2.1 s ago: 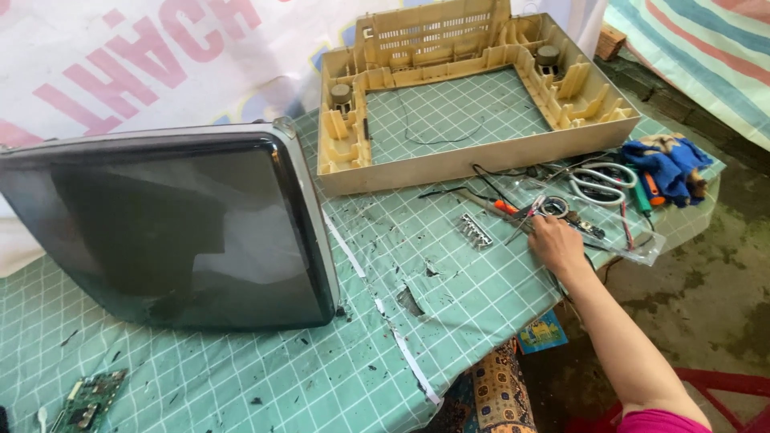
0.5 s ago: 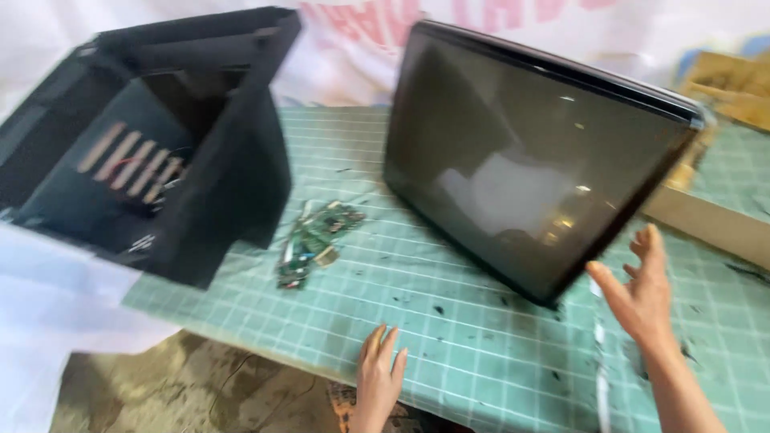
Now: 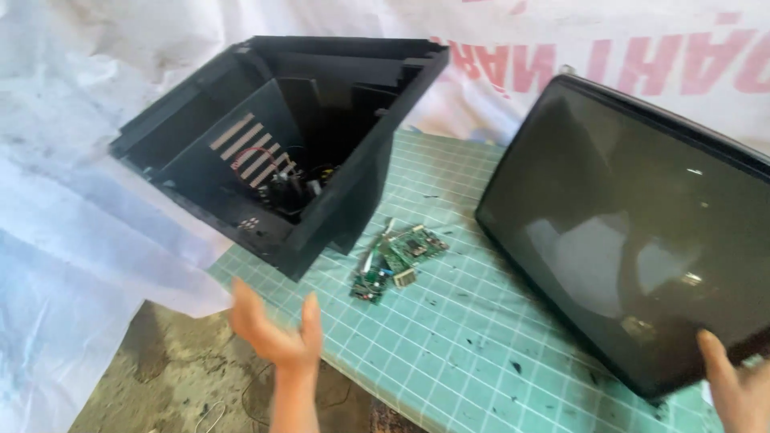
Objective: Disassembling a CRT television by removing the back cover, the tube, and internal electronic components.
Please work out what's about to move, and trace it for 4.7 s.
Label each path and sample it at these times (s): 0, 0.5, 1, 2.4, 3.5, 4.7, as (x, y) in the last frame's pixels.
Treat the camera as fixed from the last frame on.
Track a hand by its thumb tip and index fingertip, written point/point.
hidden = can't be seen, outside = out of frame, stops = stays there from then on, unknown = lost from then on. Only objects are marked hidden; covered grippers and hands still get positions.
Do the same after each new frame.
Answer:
black plastic TV back cover: (289, 150) (290, 148) (281, 173) (336, 177) (333, 171) (340, 179)
large brown circuit board with wires: (295, 190) (295, 190) (295, 190) (330, 187) (331, 166) (293, 124)
left hand: (310, 299)/(247, 295) (346, 259)/(317, 268) (332, 319)/(310, 334) (341, 244)/(340, 195) (310, 203)/(318, 178) (251, 159)/(258, 160)
right hand: (707, 332)/(734, 319) (571, 310)/(632, 264) (340, 297)/(342, 255) (391, 337)/(422, 307) (387, 331)/(420, 307) (409, 313)/(415, 322)

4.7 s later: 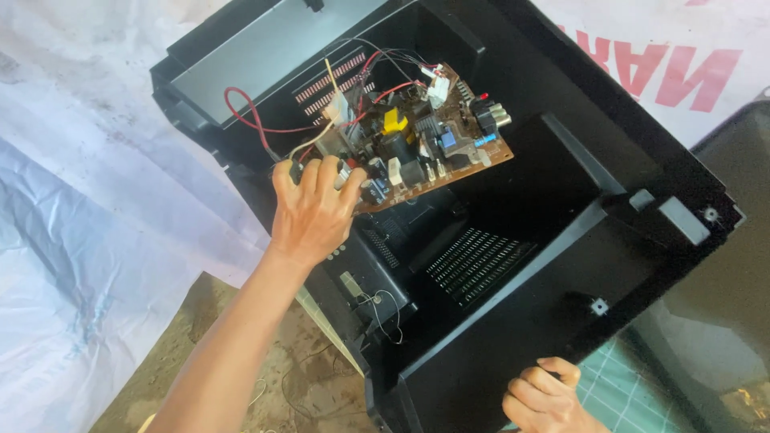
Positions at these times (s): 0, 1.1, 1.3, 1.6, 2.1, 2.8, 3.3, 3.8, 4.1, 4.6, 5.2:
black plastic TV back cover: (439, 204) (434, 206) (434, 200) (438, 206) (441, 196) (423, 160) (416, 162) (414, 164) (407, 164) (398, 158) (395, 153)
large brown circuit board with wires: (409, 144) (399, 184) (401, 188) (400, 198) (409, 204) (386, 189) stops
left hand: (346, 177)/(353, 179) (364, 201)/(368, 194) (370, 208)/(376, 198) (377, 210)/(380, 205) (384, 219)/(396, 208) (367, 221)/(360, 183) (280, 307)/(272, 278) (259, 415)/(253, 393) outside/(261, 423) (361, 397)/(355, 374) (424, 369)/(414, 340)
right hand: (516, 402)/(514, 405) (481, 415)/(509, 409) (499, 389)/(511, 404) (469, 431)/(508, 388) (464, 399)/(512, 362) (437, 325)/(486, 289) (448, 284)/(488, 253) (447, 242)/(472, 218) (421, 231)/(447, 216) (392, 249)/(415, 217) (503, 321)/(476, 257)

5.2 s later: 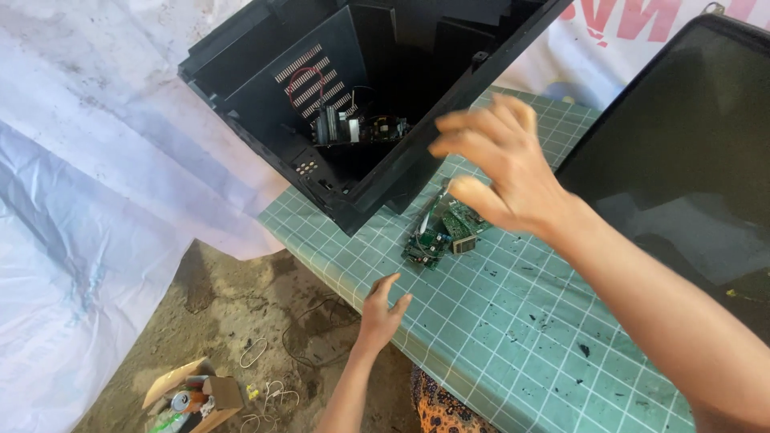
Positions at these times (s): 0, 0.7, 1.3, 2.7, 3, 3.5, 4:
square green circuit board: (469, 216) (469, 216) (478, 210) (434, 253) (406, 274) (393, 286) (396, 291)
left hand: (409, 294)/(398, 273) (437, 271)/(427, 246) (422, 268)/(416, 246) (418, 264)/(423, 261) (390, 284)/(391, 280) (378, 300)/(377, 296) (382, 306)/(381, 301)
right hand: (458, 188)/(438, 154) (585, 322)/(568, 316) (491, 228)/(487, 240) (457, 272)/(464, 285) (448, 255)/(474, 226) (456, 254)/(472, 227) (443, 251)/(457, 226)

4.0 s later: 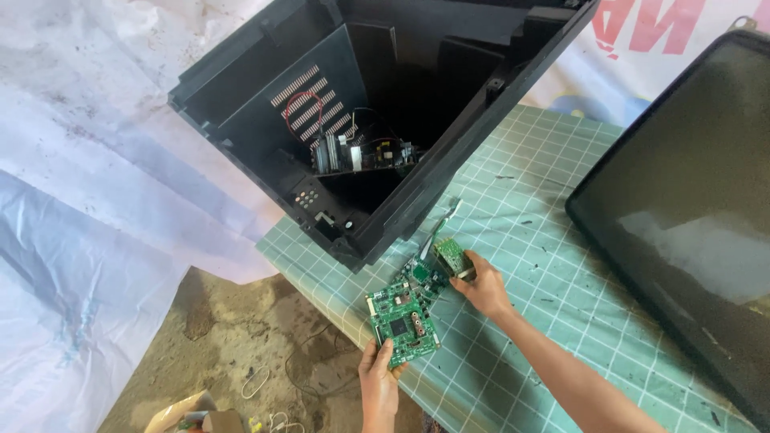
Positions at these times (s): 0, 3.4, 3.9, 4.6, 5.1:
left hand: (388, 341)/(387, 335) (519, 390)/(510, 370) (509, 388)/(502, 366) (525, 361)/(514, 334) (575, 208)/(547, 193)

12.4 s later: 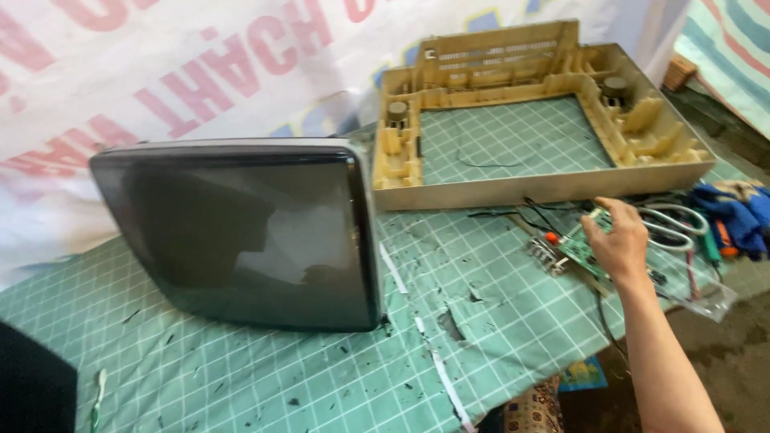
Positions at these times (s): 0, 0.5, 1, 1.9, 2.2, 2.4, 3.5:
CRT picture tube: (247, 235) (247, 235) (247, 235) (247, 235) (249, 242) (245, 246) (235, 247)
square green circuit board: (586, 247) (603, 245) stops
right hand: (583, 216)/(597, 196) (545, 260)/(557, 240) (412, 282)/(422, 238) (338, 269)/(369, 210) (338, 270)/(370, 212) (343, 273)/(377, 215) (332, 278)/(371, 221)

